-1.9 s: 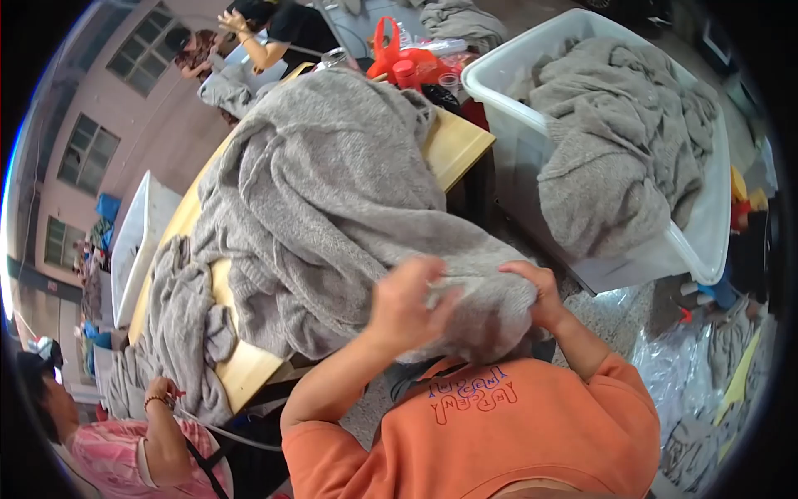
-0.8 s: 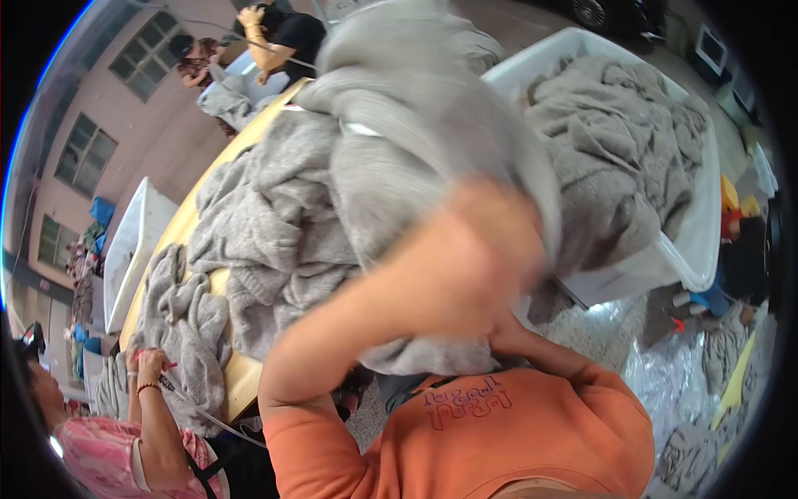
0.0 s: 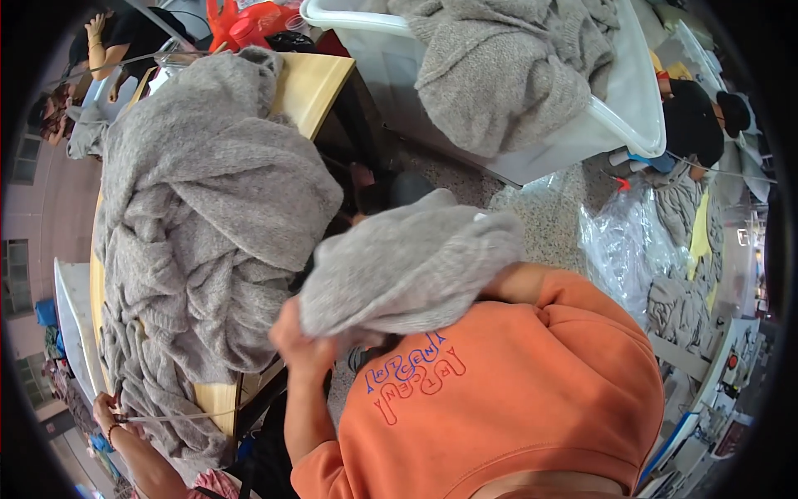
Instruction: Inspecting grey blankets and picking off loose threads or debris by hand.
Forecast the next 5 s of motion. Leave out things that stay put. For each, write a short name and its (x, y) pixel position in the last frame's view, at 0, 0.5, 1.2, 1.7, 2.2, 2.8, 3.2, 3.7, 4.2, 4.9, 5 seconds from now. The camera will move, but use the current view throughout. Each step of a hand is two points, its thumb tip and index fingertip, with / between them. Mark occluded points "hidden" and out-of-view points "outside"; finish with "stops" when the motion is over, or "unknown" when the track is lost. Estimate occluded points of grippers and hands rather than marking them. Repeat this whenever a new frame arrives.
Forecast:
grey knitted garment: (405, 268) (345, 315) (370, 283) (350, 292) (347, 276) (289, 386) (351, 276) stops
left hand: (327, 311)/(313, 294) (269, 416)/(243, 405) (343, 308)/(330, 281) (357, 315)/(348, 316) (289, 327)/(283, 316) outside (330, 340)/(318, 331) (363, 290)/(359, 286) (372, 288)/(364, 285) (354, 279)/(350, 274) (354, 279)/(351, 274)
right hand: (412, 323)/(395, 308) (369, 336)/(333, 300) (409, 270)/(396, 260) (383, 311)/(359, 282) (399, 249)/(393, 242) (383, 336)/(369, 332) (389, 237)/(380, 231) (370, 285)/(366, 286) (372, 285)/(369, 285) (359, 276)/(361, 274) (359, 277)/(360, 273)

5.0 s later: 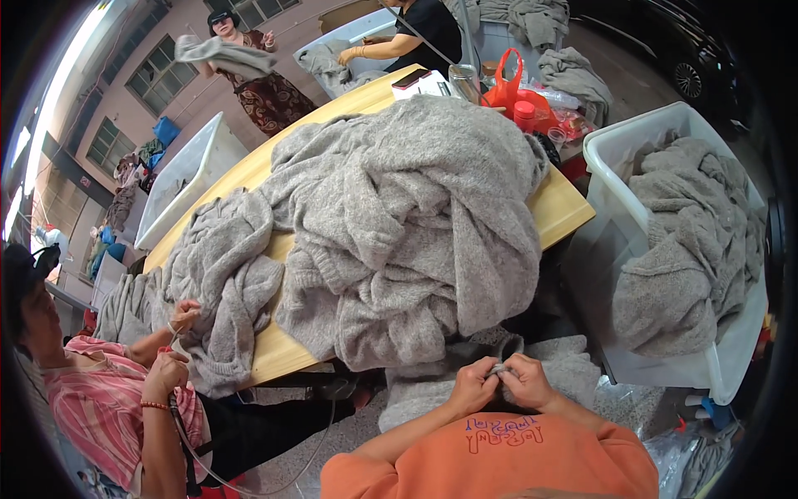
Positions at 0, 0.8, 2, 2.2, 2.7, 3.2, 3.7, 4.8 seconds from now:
grey knitted garment: (496, 372) (501, 376) (520, 356) (520, 356) (505, 366) (509, 363) (506, 368) (511, 363)
left hand: (495, 372)/(495, 366) (496, 372)/(493, 373) (487, 369)/(489, 374) (486, 372)/(489, 373) (484, 377)/(487, 374) (480, 376)/(484, 373) (474, 372)/(473, 370) (486, 386)/(489, 385)
right hand: (503, 374)/(506, 372) (521, 390)/(517, 384) (499, 383)/(501, 382) (497, 382)/(500, 381) (494, 381)/(491, 368) (493, 379)/(497, 378) (514, 359)/(512, 354) (493, 384)/(493, 379)

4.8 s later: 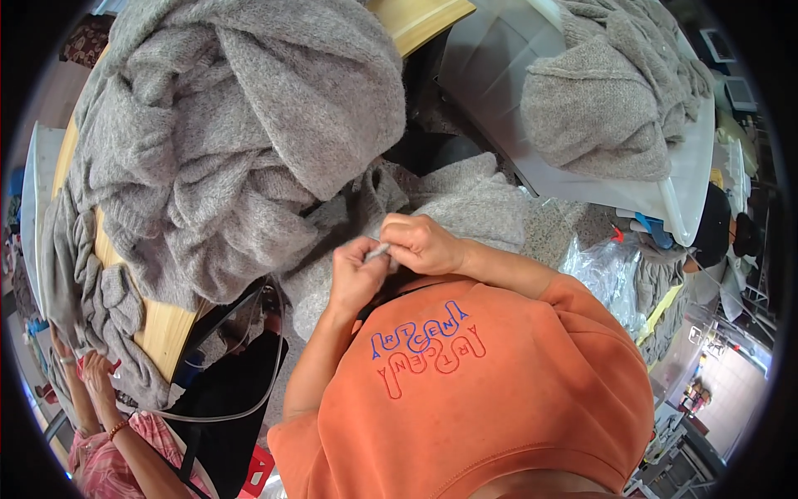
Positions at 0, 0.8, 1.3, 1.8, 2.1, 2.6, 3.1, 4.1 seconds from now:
left hand: (384, 253)/(387, 252) (365, 233)/(364, 234) (376, 240)/(382, 243) (375, 245)/(375, 236) (374, 247)/(376, 238) (370, 246)/(374, 242) (362, 247)/(357, 243) (340, 236)/(345, 236)
right hand: (391, 250)/(388, 243) (422, 244)/(408, 236) (401, 259)/(398, 251) (398, 238)/(386, 236) (401, 240)/(389, 239) (395, 242)/(389, 242) (427, 202)/(419, 193) (437, 233)/(429, 208)

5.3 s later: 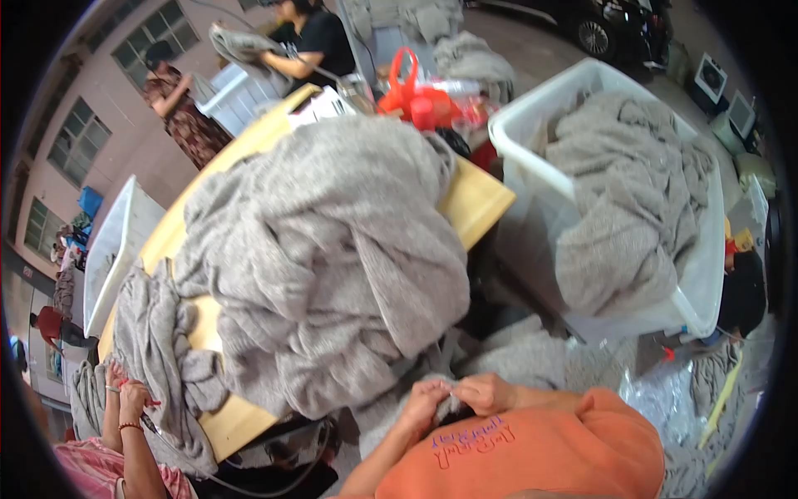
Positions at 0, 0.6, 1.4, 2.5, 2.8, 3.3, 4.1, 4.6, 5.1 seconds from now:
left hand: (448, 389)/(454, 394) (445, 381)/(447, 382) (446, 388)/(446, 386) (415, 408)/(401, 393) (415, 401)/(399, 389) stops
right hand: (464, 401)/(457, 394) (456, 385)/(453, 384) (457, 388)/(450, 387) (489, 361)/(495, 342) (494, 343)/(502, 329) (506, 348)/(512, 334) (499, 344)/(503, 337) stops

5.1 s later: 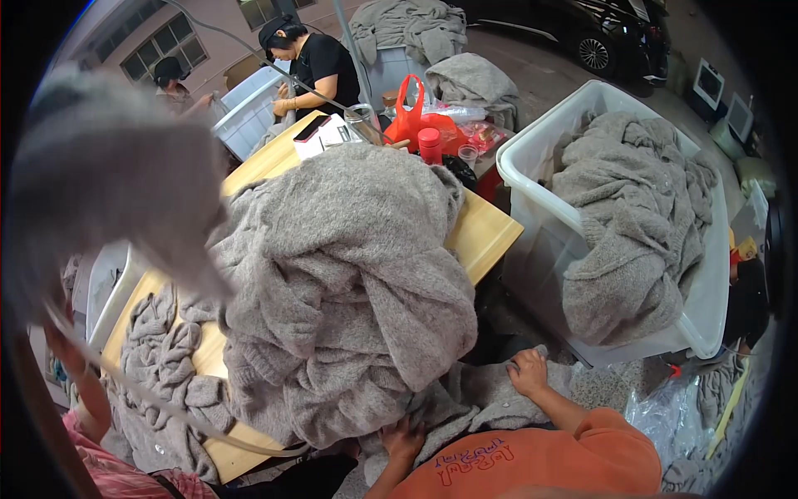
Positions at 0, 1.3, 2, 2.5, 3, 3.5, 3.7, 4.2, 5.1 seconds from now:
grey knitted garment: (468, 402) (478, 388) (479, 389) (478, 390) (483, 389) (479, 392) (481, 392) (484, 389) (469, 398)
left hand: (423, 425)/(409, 416) (446, 412)/(438, 404) (439, 410)/(439, 408) (455, 414)/(445, 407) (449, 421)/(443, 419) (444, 418)/(441, 418) (449, 417)/(445, 416) (451, 419)/(449, 420) (438, 411)/(441, 412)
right hand: (510, 369)/(515, 364) (460, 427)/(453, 412) (465, 427)/(454, 411) (461, 410)/(455, 404) (458, 420)/(451, 410) (457, 419)/(454, 416) (455, 421)/(451, 418) (456, 418)/(453, 418) (478, 423)/(478, 414)

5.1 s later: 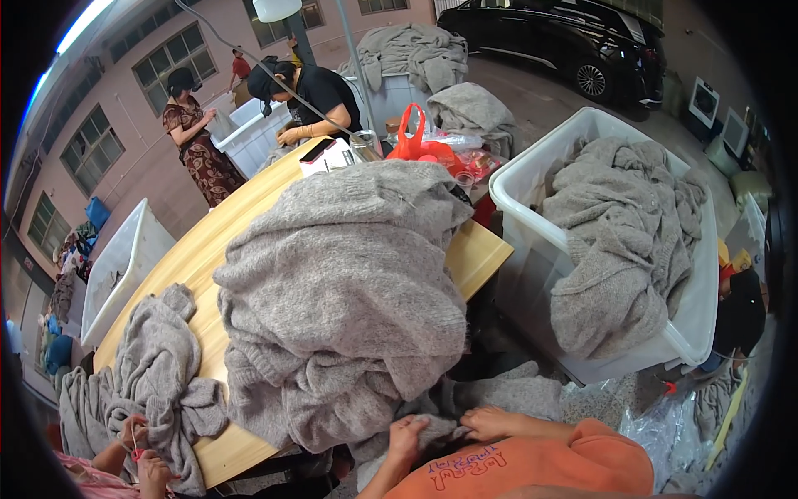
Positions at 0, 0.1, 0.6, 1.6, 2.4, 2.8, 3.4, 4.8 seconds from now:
left hand: (429, 421)/(431, 422) (420, 416)/(422, 415) (407, 413)/(408, 409) (447, 417)/(452, 421) (441, 422)/(443, 422) (441, 423)/(442, 424) (441, 427)/(441, 428) (435, 430)/(435, 429)
right hand: (468, 434)/(468, 426) (483, 435)/(480, 427) (493, 421)/(484, 412) (458, 425)/(452, 423) (453, 423)/(446, 418) (452, 425)/(443, 421) (453, 429)/(452, 426) (452, 422)/(456, 420)

